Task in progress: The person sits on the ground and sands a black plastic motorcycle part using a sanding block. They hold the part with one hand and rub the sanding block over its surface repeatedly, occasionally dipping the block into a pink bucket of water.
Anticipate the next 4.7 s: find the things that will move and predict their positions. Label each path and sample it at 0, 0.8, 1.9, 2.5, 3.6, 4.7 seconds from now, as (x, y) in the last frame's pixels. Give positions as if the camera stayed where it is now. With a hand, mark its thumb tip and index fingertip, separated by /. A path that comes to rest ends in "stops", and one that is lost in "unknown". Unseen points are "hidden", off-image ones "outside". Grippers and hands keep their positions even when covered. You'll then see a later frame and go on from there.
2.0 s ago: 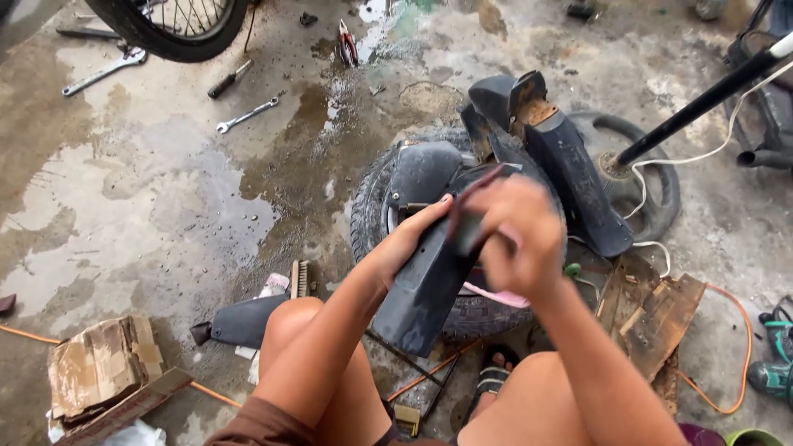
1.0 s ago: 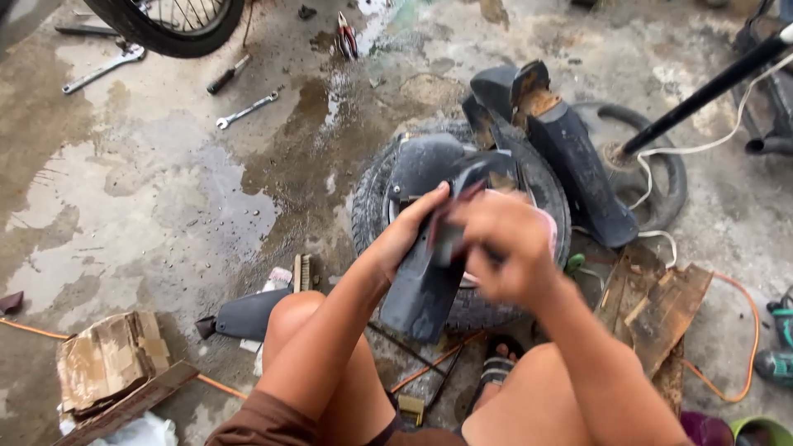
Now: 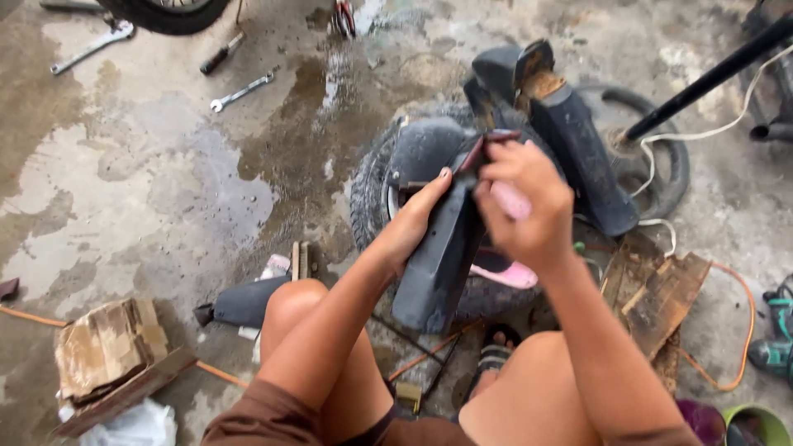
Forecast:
long black plastic motorcycle cover: (446, 238) (445, 239) (437, 209) (432, 198) (444, 230) (448, 236)
folded maroon sandpaper: (481, 152) (476, 156) (451, 168) (457, 172) (516, 166) (510, 163)
left hand: (451, 174)/(469, 182) (452, 174)/(472, 193) (440, 169)/(430, 146) (433, 164)/(421, 136) (445, 179)/(460, 192) (454, 177)/(474, 202)
right hand: (468, 197)/(474, 203) (474, 202)/(476, 187) (447, 235)/(456, 169) (435, 243)/(461, 171) (522, 180)/(514, 164) (507, 186)/(507, 164)

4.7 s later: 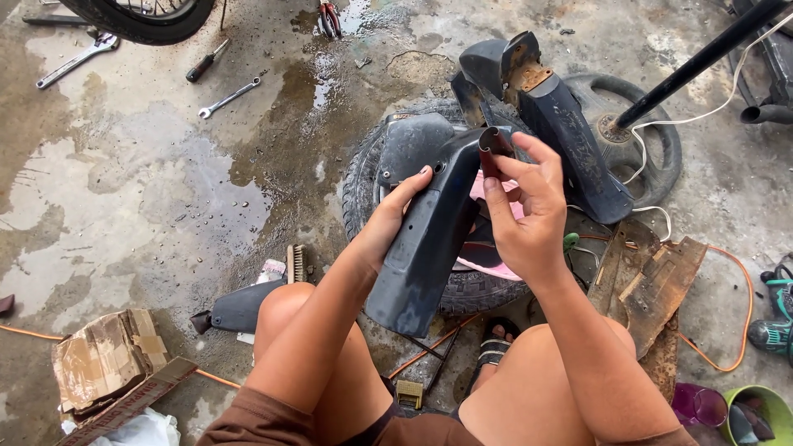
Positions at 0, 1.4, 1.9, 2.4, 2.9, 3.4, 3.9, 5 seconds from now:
long black plastic motorcycle cover: (434, 230) (423, 196) (422, 196) (433, 209) (448, 229) (438, 223) (435, 223) (430, 212)
folded maroon sandpaper: (493, 154) (443, 196) (446, 183) (457, 164) (478, 162) (474, 159) (497, 180) (457, 181)
left hand: (436, 170)/(459, 195) (414, 154)/(412, 139) (416, 154)/(413, 135) (424, 163)/(419, 143) (447, 175)/(443, 151) (432, 171)/(433, 143) (424, 170)/(450, 182) (427, 174)/(421, 143)
right hand: (491, 178)/(490, 155) (432, 210)/(442, 165) (441, 202)/(445, 157) (446, 195)/(452, 153) (465, 190)/(470, 148) (470, 186)/(474, 146) (509, 191)/(489, 160) (464, 210)/(454, 169)

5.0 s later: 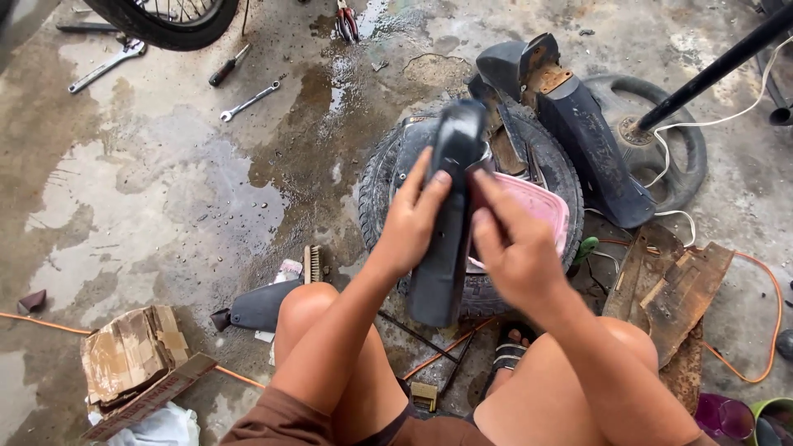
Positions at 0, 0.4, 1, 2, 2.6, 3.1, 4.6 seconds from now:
long black plastic motorcycle cover: (450, 214) (450, 212) (440, 228) (443, 238) (434, 243) (437, 259) (446, 263)
folded maroon sandpaper: (478, 183) (473, 202) (466, 211) (488, 185) (465, 209) (483, 205) (489, 225)
left hand: (448, 177)/(441, 146) (453, 173)/(454, 142) (449, 172)/(459, 152) (455, 184)/(467, 208) (453, 179)/(466, 207) (461, 193)/(468, 204) (470, 203)/(482, 230)
right hand: (485, 212)/(476, 172) (476, 238)/(469, 193) (471, 246)/(458, 205) (493, 225)/(473, 191) (494, 229)/(471, 198) (500, 223)/(478, 194) (512, 238)/(490, 205)

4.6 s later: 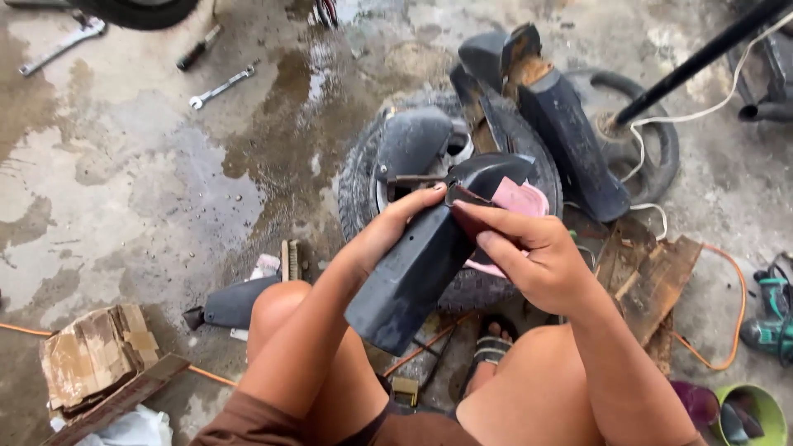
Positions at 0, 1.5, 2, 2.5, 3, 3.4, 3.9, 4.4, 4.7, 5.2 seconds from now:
long black plastic motorcycle cover: (425, 254) (443, 246) (439, 235) (438, 232) (426, 207) (440, 217) (427, 205) (425, 200) (421, 198) (435, 214)
folded maroon sandpaper: (470, 214) (493, 146) (500, 128) (470, 156) (452, 180) (473, 137) (458, 152) (454, 176) (457, 171) (477, 153)
left hand: (449, 191)/(462, 219) (466, 184)/(472, 177) (451, 178)/(460, 199) (459, 175)/(466, 173) (431, 161)/(425, 141) (435, 168)/(419, 143) (433, 166)/(412, 138) (432, 164)/(412, 135) (427, 161)/(409, 139) (443, 165)/(443, 145)
right hand: (492, 227)/(471, 194) (483, 177)/(481, 143) (489, 164)/(492, 132) (474, 181)/(472, 151) (458, 190)/(454, 157) (464, 162)/(459, 133) (460, 179)/(456, 148) (454, 190)/(457, 151) (454, 189)/(459, 152) (480, 181)/(473, 145)

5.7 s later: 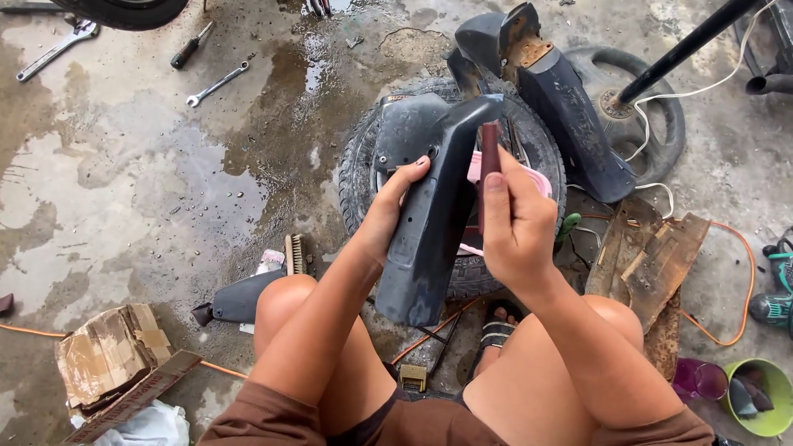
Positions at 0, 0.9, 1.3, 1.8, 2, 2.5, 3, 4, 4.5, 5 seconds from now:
long black plastic motorcycle cover: (434, 212) (429, 225) (435, 232) (421, 236) (426, 239) (421, 236) (436, 230) (435, 240) (431, 241) (428, 242)
folded maroon sandpaper: (489, 155) (463, 145) (471, 139) (511, 164) (503, 164) (435, 200) (483, 136) (494, 119) (507, 146) (454, 183)
left hand: (427, 164)/(452, 174) (440, 170)/(442, 144) (444, 173)/(448, 152) (428, 185)/(452, 199) (434, 183)/(455, 199) (440, 179)/(453, 166) (453, 176)/(449, 153) (445, 183)/(453, 171) (440, 182)/(460, 194) (439, 186)/(455, 200)
right hand: (497, 178)/(482, 146) (455, 183)/(452, 145) (472, 159)/(473, 128) (522, 177)/(499, 159) (514, 177)/(492, 155) (444, 212)/(437, 173) (474, 163)/(467, 137) (488, 150)/(493, 120) (513, 165)/(500, 141) (466, 198)/(458, 190)

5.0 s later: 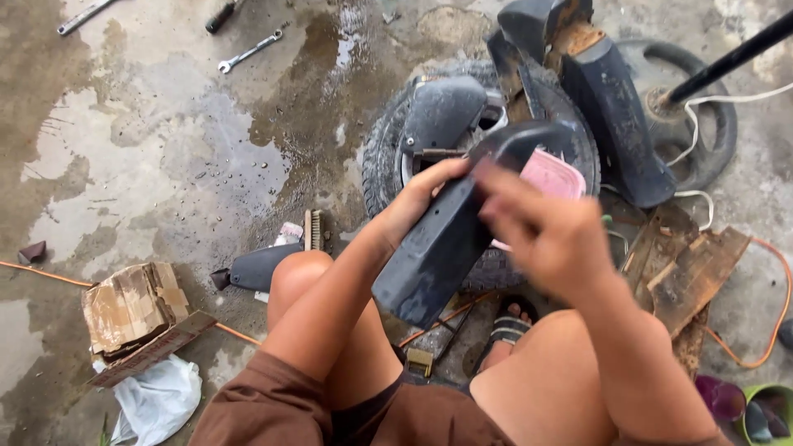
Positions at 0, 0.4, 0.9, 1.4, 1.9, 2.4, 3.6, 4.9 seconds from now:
long black plastic motorcycle cover: (451, 230) (450, 219) (459, 219) (473, 213) (466, 213) (466, 215) (454, 223) (461, 230)
folded maroon sandpaper: (486, 171) (571, 126) (571, 129) (537, 135) (497, 129) (524, 103) (503, 139) (528, 105)
left hand: (469, 172)/(484, 189) (468, 147)/(492, 171) (468, 170)/(489, 179) (483, 166)/(490, 150) (478, 148)/(473, 151) (486, 152)/(479, 166) (476, 147)/(481, 161) (482, 146)/(492, 168)
right hand: (497, 188)/(489, 179) (580, 143)/(565, 116) (577, 145)/(561, 120) (542, 159)/(532, 127) (499, 159)/(496, 119) (514, 134)/(516, 102) (501, 154)/(501, 125) (519, 142)/(514, 116)

